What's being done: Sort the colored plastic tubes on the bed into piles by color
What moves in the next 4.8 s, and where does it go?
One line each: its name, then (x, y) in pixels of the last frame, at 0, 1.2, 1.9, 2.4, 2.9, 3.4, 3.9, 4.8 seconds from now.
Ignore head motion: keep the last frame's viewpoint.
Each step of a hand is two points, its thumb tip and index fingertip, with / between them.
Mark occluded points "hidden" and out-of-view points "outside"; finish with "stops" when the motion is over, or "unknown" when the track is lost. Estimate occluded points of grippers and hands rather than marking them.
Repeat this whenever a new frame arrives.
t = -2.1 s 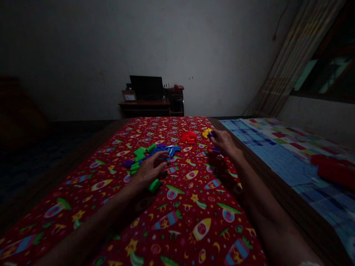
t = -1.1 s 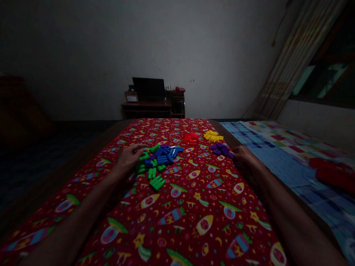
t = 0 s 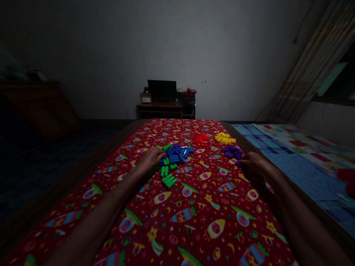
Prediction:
purple tube block: hidden (190, 157) (235, 155) hidden hidden hidden hidden hidden
purple tube block: (176, 146) (176, 146) (188, 151) (198, 154) (238, 150) hidden hidden hidden
purple tube block: hidden hidden hidden hidden hidden (178, 158) (174, 155) (212, 152)
left hand: (167, 155)/(166, 158) (190, 161)/(190, 154) (177, 146)/(178, 146) (198, 156)/(199, 151) unknown
right hand: (238, 162)/(245, 166) (197, 160)/(195, 159) (237, 154)/(238, 154) (201, 153)/(198, 153) (238, 147)/(236, 150) (227, 142)/(228, 149) (204, 161)/(205, 165) (213, 154)/(210, 155)

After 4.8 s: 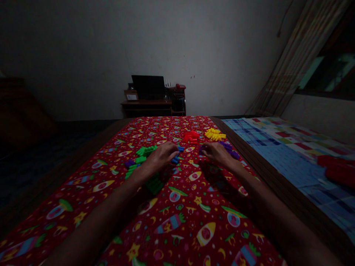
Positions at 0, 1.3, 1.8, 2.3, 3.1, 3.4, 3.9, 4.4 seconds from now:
purple tube block: (129, 163) (129, 163) (129, 163) (129, 163) (189, 154) (233, 143) hidden hidden
left hand: (177, 154)/(177, 154) (187, 155)/(183, 154) unknown
right hand: (202, 153)/(200, 153) (189, 158)/(184, 155) (225, 146)/(220, 145) unknown

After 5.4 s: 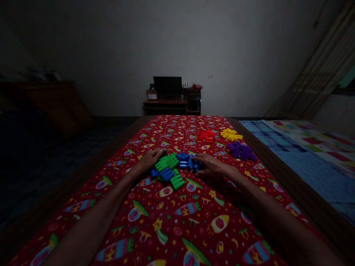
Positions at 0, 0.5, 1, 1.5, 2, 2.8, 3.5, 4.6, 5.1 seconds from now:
green tube block: hidden hidden (203, 147) (209, 151) (209, 151) hidden hidden hidden hidden
green tube block: hidden hidden (175, 164) (186, 160) (213, 150) hidden hidden hidden hidden
green tube block: hidden hidden hidden hidden (174, 173) (207, 146) hidden hidden hidden
green tube block: hidden hidden (185, 158) (185, 158) (185, 158) (185, 158) (193, 149) hidden hidden
green tube block: hidden hidden hidden hidden (179, 182) (179, 182) (179, 182) (184, 156) (185, 164)
green tube block: hidden hidden hidden hidden hidden (177, 173) (177, 173) (180, 154) (182, 153)
blue tube block: (167, 174) (170, 180) (166, 189) stops
left hand: (163, 150)/(168, 152) (175, 152)/(181, 150) (176, 163)/(178, 158) (186, 160)/(186, 150) (176, 172)/(177, 168) (179, 157)/(182, 147) (189, 156)/(186, 155) (182, 160)/(180, 155) (181, 155)/(180, 152)
right hand: (197, 177)/(190, 159) (187, 167)/(183, 161) (205, 152)/(203, 150) (189, 159)/(184, 155) (215, 147)/(213, 149) (208, 145)/(206, 146) (197, 150)/(192, 150) (184, 163)/(184, 164) (188, 154)/(187, 156)

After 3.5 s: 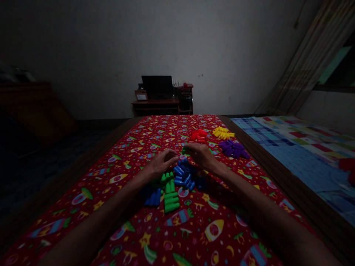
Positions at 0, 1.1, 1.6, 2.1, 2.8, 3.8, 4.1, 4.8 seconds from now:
green tube block: (170, 188) (175, 159) (176, 167) hidden hidden hidden hidden hidden
green tube block: (167, 177) (169, 158) (171, 156) (169, 166) (196, 157) hidden hidden hidden
green tube block: hidden (155, 182) (155, 182) (155, 182) (155, 182) (142, 185) (146, 190) (146, 190)
left hand: (179, 159)/(177, 158) (173, 164)/(170, 159) (171, 159)/(170, 156) (172, 172)/(170, 171) (162, 175)/(162, 171) (150, 179)/(151, 174) (153, 182)/(154, 178) (149, 184)/(151, 179)
right hand: (188, 152)/(183, 152) (174, 167)/(175, 168) (179, 157)/(177, 158) unknown

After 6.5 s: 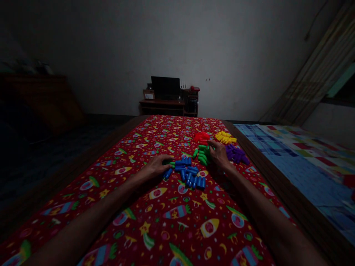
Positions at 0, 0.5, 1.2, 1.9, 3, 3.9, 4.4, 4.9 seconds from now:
green tube block: hidden hidden (160, 162) (201, 147) hidden hidden hidden hidden
green tube block: (172, 164) (178, 161) (210, 148) hidden hidden hidden hidden hidden
blue tube block: (168, 173) (168, 173) (168, 173) hidden (152, 173) hidden hidden hidden
blue tube block: (201, 183) (201, 183) (201, 183) (201, 183) (175, 172) (221, 172) stops
blue tube block: (186, 162) (186, 162) (186, 162) (186, 162) (175, 161) (179, 164) (182, 166) (182, 166)
left hand: (173, 165)/(174, 161) (180, 164)/(180, 156) (165, 165)/(165, 159) (180, 167)/(181, 154) (156, 169)/(154, 159) (175, 165)/(179, 159) (172, 164)/(176, 167) (171, 163)/(175, 166)
right hand: (208, 146)/(203, 144) (183, 162)/(177, 160) (210, 143)/(208, 148) (202, 149)/(198, 148) (183, 171)/(175, 162) (221, 168)/(217, 165) (187, 172)/(184, 166) (205, 142)/(205, 152)

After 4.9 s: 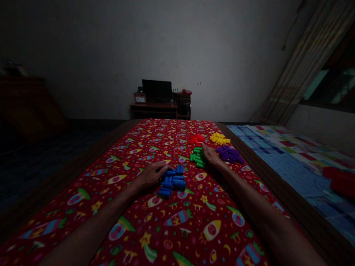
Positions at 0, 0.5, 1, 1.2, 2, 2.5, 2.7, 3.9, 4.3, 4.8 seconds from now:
blue tube block: (179, 183) (179, 183) (178, 183) (204, 162) hidden hidden hidden hidden hidden hidden
blue tube block: (180, 170) (180, 170) (180, 170) (180, 170) (182, 169) (224, 167) (223, 169) hidden hidden hidden
blue tube block: hidden hidden hidden (181, 185) (181, 185) (181, 185) (181, 185) (190, 178) (191, 178) hidden
left hand: (169, 167)/(172, 171) (169, 168)/(172, 171) (167, 166)/(170, 170) (167, 166)/(170, 170) (180, 168)/(178, 171) (181, 175)/(185, 169) (181, 176)/(181, 174) (192, 183)/(186, 175) (190, 181)/(186, 175) (166, 180)/(169, 178)
right hand: (201, 144)/(202, 154) (197, 146)/(195, 149) (184, 185)/(177, 183) (202, 166)/(198, 166) (196, 169)/(193, 166) (226, 166)/(230, 169) (230, 167)/(232, 171) (218, 160)/(218, 165) (195, 182)/(187, 181) (209, 169)/(206, 170)

